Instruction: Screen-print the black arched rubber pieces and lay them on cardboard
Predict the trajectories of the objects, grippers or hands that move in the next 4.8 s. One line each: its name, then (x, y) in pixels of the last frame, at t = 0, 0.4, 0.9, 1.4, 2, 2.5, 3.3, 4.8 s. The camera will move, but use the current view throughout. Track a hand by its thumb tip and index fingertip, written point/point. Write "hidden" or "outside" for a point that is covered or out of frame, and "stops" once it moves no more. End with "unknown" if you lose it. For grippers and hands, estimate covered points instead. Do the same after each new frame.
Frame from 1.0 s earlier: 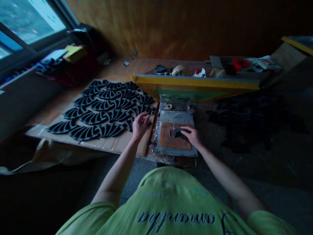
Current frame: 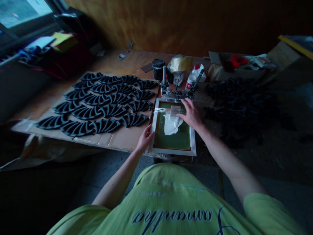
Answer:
hinged screen-printing frame with green mesh: (174, 127) (173, 127) (174, 127) (186, 100) (186, 83) (186, 83) (175, 127) (187, 82)
black arched rubber piece: hidden hidden hidden (174, 128) (153, 134) (136, 135) stops
black arched rubber piece: hidden hidden hidden hidden hidden (211, 121) hidden (174, 128)
left hand: (155, 131)/(152, 126) (154, 132)/(153, 128) (154, 132)/(152, 127) (136, 91)/(149, 94) (154, 130)/(156, 135) (142, 132)/(137, 137) (153, 130)/(151, 126) (139, 83)/(150, 86)
right hand: (180, 113)/(182, 104) (177, 130)/(174, 133) (171, 127)/(170, 124) (180, 125)/(185, 125) (188, 128)/(189, 127) (209, 127)/(209, 122) (191, 113)/(191, 107) (179, 128)/(183, 128)

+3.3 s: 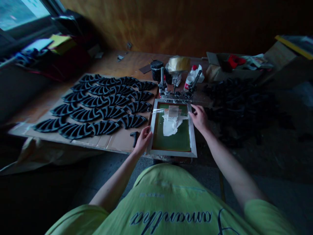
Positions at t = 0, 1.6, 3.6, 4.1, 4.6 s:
hinged screen-printing frame with green mesh: (173, 128) (183, 83) (172, 129) stops
black arched rubber piece: hidden (173, 128) (127, 139) stops
left hand: (151, 131)/(150, 127) (136, 84)/(148, 87) (150, 132)/(150, 128) (153, 136)/(151, 132) (152, 136)/(151, 132)
right hand: (189, 113)/(189, 107) (178, 129)/(182, 129) (196, 118)/(194, 118) (175, 126)/(173, 127) (175, 131)/(171, 131)

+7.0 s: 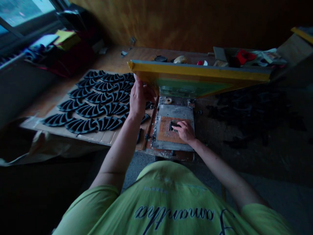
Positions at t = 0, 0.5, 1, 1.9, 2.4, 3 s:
hinged screen-printing frame with green mesh: (191, 80) (179, 120) (177, 122) (175, 125) (175, 126) (178, 122)
small wooden squeegee: hidden (178, 97) (175, 111) (174, 112) (175, 112) (178, 99)
left hand: (136, 79)/(148, 81) (143, 109)/(152, 114) unknown

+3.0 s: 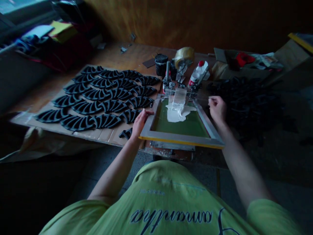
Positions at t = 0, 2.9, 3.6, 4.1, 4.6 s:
hinged screen-printing frame with green mesh: (179, 121) (178, 124) (174, 124) (174, 125) (188, 103)
small wooden squeegee: (180, 98) (180, 98) (175, 112) (175, 111) (182, 86)
left hand: (146, 110)/(153, 113) (148, 110)/(154, 114) (155, 127)/(154, 123) (155, 127)/(154, 123) (142, 90)/(153, 93)
right hand: (205, 101)/(204, 99) (202, 116)/(198, 116) (180, 130)/(176, 132) (175, 128)/(175, 127) (198, 106)/(197, 108)

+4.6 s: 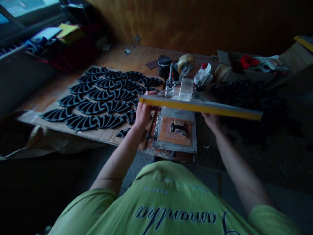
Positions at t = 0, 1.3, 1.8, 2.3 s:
hinged screen-printing frame with green mesh: (191, 104) (201, 86) stops
black arched rubber piece: (178, 129) (112, 144) (114, 133) (112, 135)
left hand: (146, 91)/(156, 94) (115, 141)/(122, 146) (118, 133)/(120, 139) (116, 137)/(120, 143)
right hand: (201, 108)/(200, 110) (141, 139)/(144, 139) (137, 139)/(140, 139) (147, 126)/(146, 127)

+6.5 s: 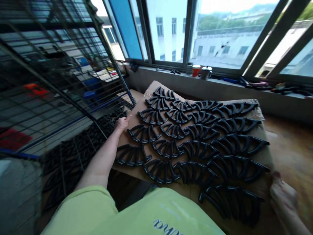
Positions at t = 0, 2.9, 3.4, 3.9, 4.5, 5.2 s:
cardboard sheet with rows of black pieces: (191, 150) (80, 127) (90, 138) stops
hinged wire rack shelf: hidden outside outside (25, 85) (81, 128) (99, 137)
left hand: (131, 116)/(128, 123) (26, 192)/(43, 189) (38, 203)/(54, 198) (54, 175)/(66, 173) (109, 159)/(112, 159) (117, 156)/(111, 156)
right hand: (274, 171)/(270, 183) (41, 53)/(26, 37) outside/(27, 39) (38, 61)/(54, 65) (105, 125)/(111, 125) (118, 137)/(121, 139)

